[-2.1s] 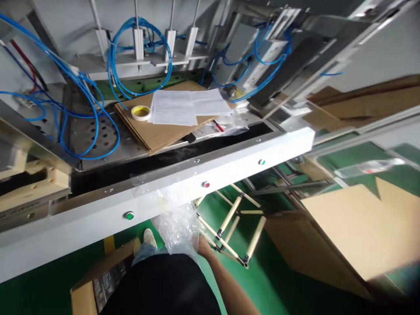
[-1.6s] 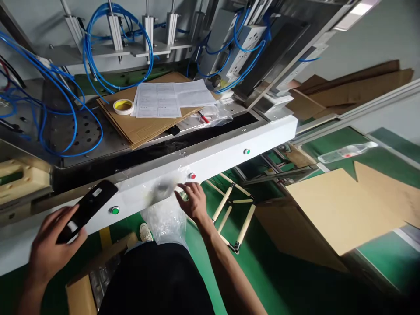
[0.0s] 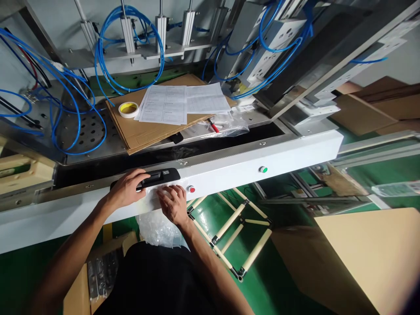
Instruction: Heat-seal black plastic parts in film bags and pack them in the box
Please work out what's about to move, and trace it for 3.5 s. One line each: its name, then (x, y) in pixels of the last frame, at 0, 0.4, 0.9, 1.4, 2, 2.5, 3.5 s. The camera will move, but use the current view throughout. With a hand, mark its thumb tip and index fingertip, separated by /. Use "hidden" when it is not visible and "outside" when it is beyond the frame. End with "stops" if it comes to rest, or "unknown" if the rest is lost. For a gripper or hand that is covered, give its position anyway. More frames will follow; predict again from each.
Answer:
clear film bag: (157, 190) (154, 192) (146, 188) (153, 190) (155, 193) (152, 188) (153, 182)
left hand: (143, 185)/(151, 176) (145, 188)/(149, 177) (115, 202)/(120, 197) (136, 184)/(140, 172) (144, 186)/(147, 174) (132, 197)/(130, 190) (145, 189)/(142, 174)
right hand: (160, 195)/(155, 189) (163, 193)/(158, 187) (162, 188)/(157, 184) (162, 199)/(155, 194) (161, 197)/(155, 194) (163, 188)/(159, 184) (163, 176)/(159, 168)

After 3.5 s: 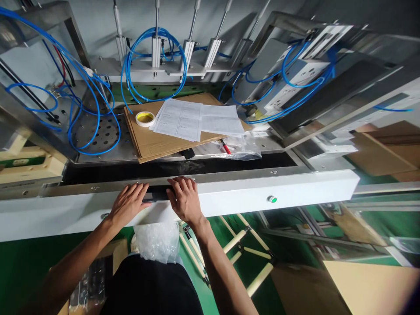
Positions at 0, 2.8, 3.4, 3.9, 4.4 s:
black plastic part: (157, 192) outside hidden hidden hidden
clear film bag: (157, 194) outside hidden hidden hidden
right hand: (169, 190)/(166, 181) outside unknown

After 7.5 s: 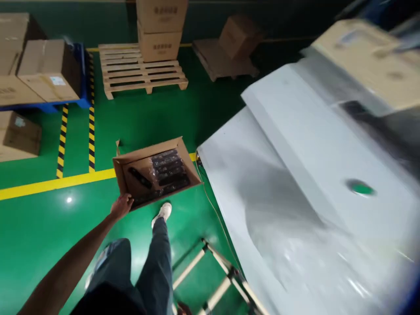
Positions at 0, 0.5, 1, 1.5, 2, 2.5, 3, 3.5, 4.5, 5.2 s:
black plastic part: (140, 178) (139, 182) (142, 177) (181, 184) (316, 176) outside outside outside outside outside
clear film bag: hidden (142, 183) (150, 182) (205, 188) outside outside outside outside outside outside
left hand: (132, 201)/(130, 199) (147, 182)/(142, 183) (146, 184)/(138, 183) (189, 204)/(179, 190) (417, 218)/(355, 176) outside outside outside outside outside

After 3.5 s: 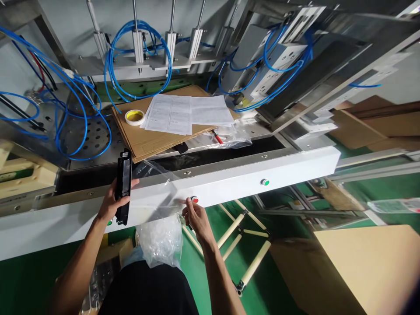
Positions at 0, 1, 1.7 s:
clear film bag: (157, 192) (154, 194) (153, 185)
left hand: (129, 196)/(129, 178) (121, 192)/(128, 172) (126, 197)/(134, 177)
right hand: (187, 197)/(183, 208) (170, 179)/(173, 171) (157, 166)/(158, 166)

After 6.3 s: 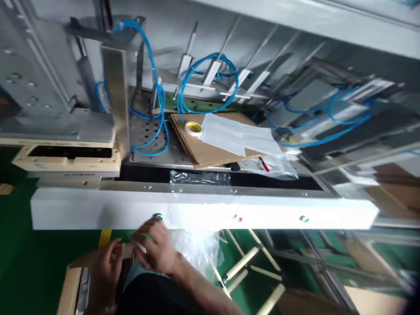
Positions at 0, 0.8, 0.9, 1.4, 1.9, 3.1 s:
left hand: (121, 248)/(122, 241) (164, 241)/(156, 225) (165, 238)/(156, 224) (166, 203)/(156, 198) (164, 180)/(162, 186) (167, 211)/(170, 192)
right hand: (134, 246)/(128, 234) (299, 229)/(305, 224) (296, 227)/(303, 222) (243, 225)/(247, 210) (209, 223)/(217, 195) (212, 221)/(220, 194)

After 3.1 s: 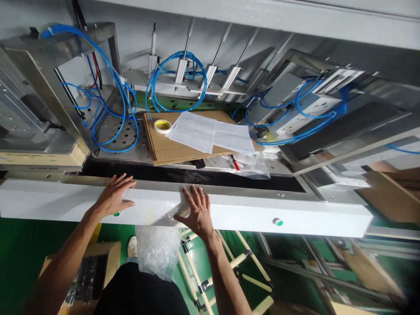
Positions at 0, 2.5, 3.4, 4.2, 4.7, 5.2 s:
left hand: (130, 201)/(135, 183) (85, 303)/(84, 307) unknown

